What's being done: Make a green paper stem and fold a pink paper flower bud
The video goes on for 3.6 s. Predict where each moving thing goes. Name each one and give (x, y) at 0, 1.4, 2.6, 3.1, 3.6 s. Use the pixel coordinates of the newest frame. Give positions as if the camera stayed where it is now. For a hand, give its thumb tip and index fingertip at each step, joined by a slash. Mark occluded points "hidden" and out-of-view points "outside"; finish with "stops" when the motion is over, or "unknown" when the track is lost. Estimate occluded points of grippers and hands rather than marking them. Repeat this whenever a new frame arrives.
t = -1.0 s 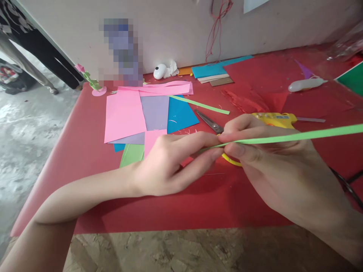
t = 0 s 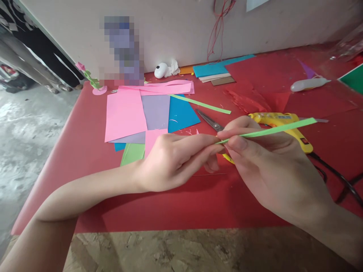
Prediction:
folded green paper strip (stem): (255, 134) (235, 127) (221, 141) (215, 148) (219, 143)
left hand: (218, 151)/(229, 162) (219, 136)/(228, 156) (224, 139)/(233, 162) (229, 143)/(228, 167) (220, 147)/(229, 166)
right hand: (224, 135)/(226, 137) (230, 125)/(221, 131) (231, 129)/(228, 132) (227, 139)/(224, 150) (217, 142)/(217, 145)

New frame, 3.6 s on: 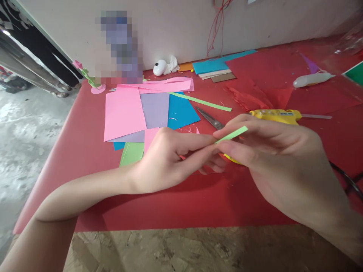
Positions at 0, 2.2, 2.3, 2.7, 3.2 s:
folded green paper strip (stem): (218, 141) (224, 136) (224, 137) (227, 140) (227, 140)
left hand: (220, 146)/(229, 165) (230, 145)/(236, 166) (230, 147)/(237, 166) (227, 149)/(220, 169) (226, 145)/(217, 171)

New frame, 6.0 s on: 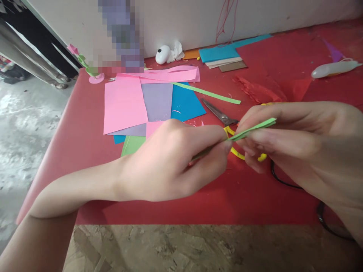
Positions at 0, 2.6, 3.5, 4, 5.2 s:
folded green paper strip (stem): (234, 138) (226, 138) (226, 144) (228, 145) (226, 147)
left hand: (230, 145)/(209, 173) (220, 142)/(206, 170) (224, 148)/(211, 158) (216, 148)/(218, 154) (212, 148)/(214, 159)
right hand: (235, 133)/(238, 142) (246, 139)/(231, 121) (242, 146)/(232, 145) unknown

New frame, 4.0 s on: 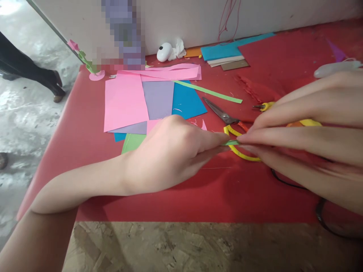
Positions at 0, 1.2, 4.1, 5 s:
folded green paper strip (stem): (230, 144) (228, 145) (227, 137) (240, 131)
left hand: (218, 146)/(219, 152) (214, 146)/(215, 157) (220, 140)/(216, 151) (231, 136)/(245, 137)

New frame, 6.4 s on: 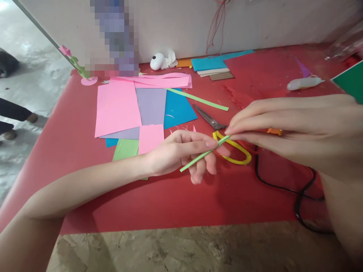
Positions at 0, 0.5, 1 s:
folded green paper strip (stem): (204, 154) (198, 145) (196, 145)
yellow hot glue gun: (276, 124) (276, 124) (289, 119)
left hand: (218, 144)/(232, 158) (200, 139)/(205, 151) (200, 139)/(200, 151)
right hand: (234, 131)/(231, 138) (280, 136)/(288, 136) (283, 125)/(284, 122)

